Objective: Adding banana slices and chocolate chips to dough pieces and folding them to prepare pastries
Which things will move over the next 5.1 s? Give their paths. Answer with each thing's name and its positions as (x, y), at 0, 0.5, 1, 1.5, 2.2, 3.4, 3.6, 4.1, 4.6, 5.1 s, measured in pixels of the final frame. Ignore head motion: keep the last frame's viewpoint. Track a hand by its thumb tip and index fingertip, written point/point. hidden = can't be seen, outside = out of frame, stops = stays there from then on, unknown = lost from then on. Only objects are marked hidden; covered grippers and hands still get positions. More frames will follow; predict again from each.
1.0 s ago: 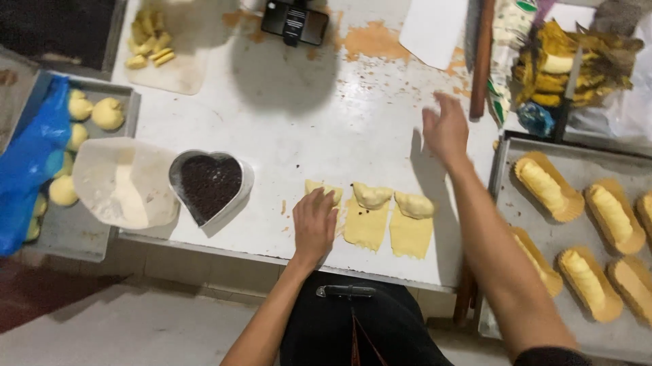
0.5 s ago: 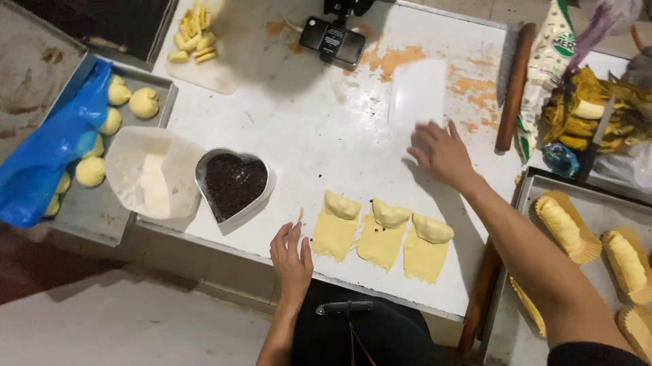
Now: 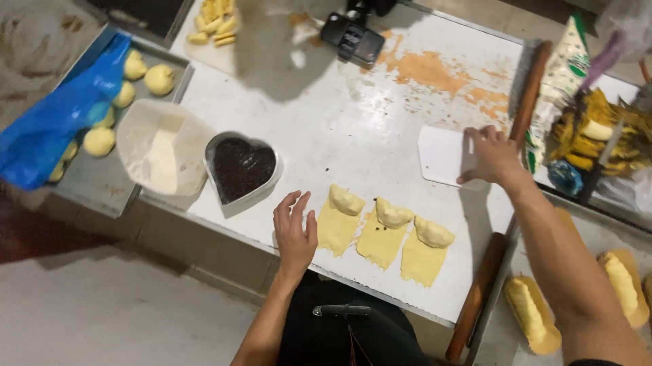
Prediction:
white plastic dough scraper: (450, 156) (445, 160) (416, 330) (416, 347) (526, 350) outside outside (442, 323) (429, 296) (421, 297)
left hand: (310, 213)/(309, 196) (229, 274)/(216, 255) (393, 294)/(400, 270) (392, 313)/(386, 310) (376, 229)/(372, 228) (362, 207)/(373, 193) (385, 260)/(397, 252) (392, 295)/(398, 269) (407, 318)/(425, 292) (404, 318)/(421, 290)
right hand: (458, 183)/(467, 133) (466, 154)/(478, 142) (427, 289)/(426, 269) (431, 347)/(458, 347) outside outside outside/(491, 363) (450, 323)/(478, 302) (440, 288)/(451, 265) (432, 286)/(440, 267)

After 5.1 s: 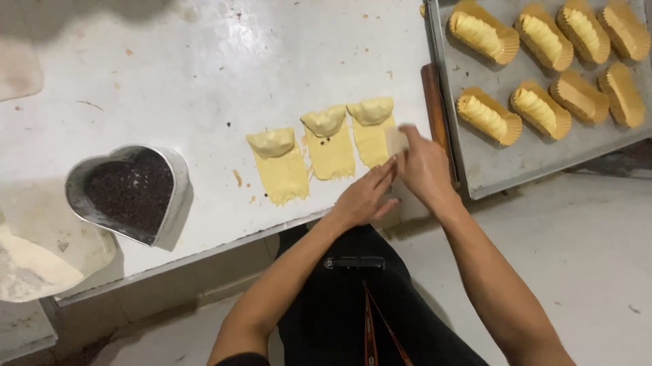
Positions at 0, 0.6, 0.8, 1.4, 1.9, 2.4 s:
white plastic dough scraper: (402, 175) (400, 203) (388, 180) (371, 212) (356, 202) (345, 191)
left hand: (399, 202)/(398, 169) (390, 204)/(387, 172) (386, 203)/(381, 172) (363, 206)/(355, 176) (351, 211)/(343, 181) (341, 211)/(331, 184)
right hand: (404, 158)/(400, 136) (389, 165)/(389, 145) (383, 157)/(383, 138) (357, 167)/(358, 148) (349, 171)/(346, 155) (335, 163)/(336, 154)

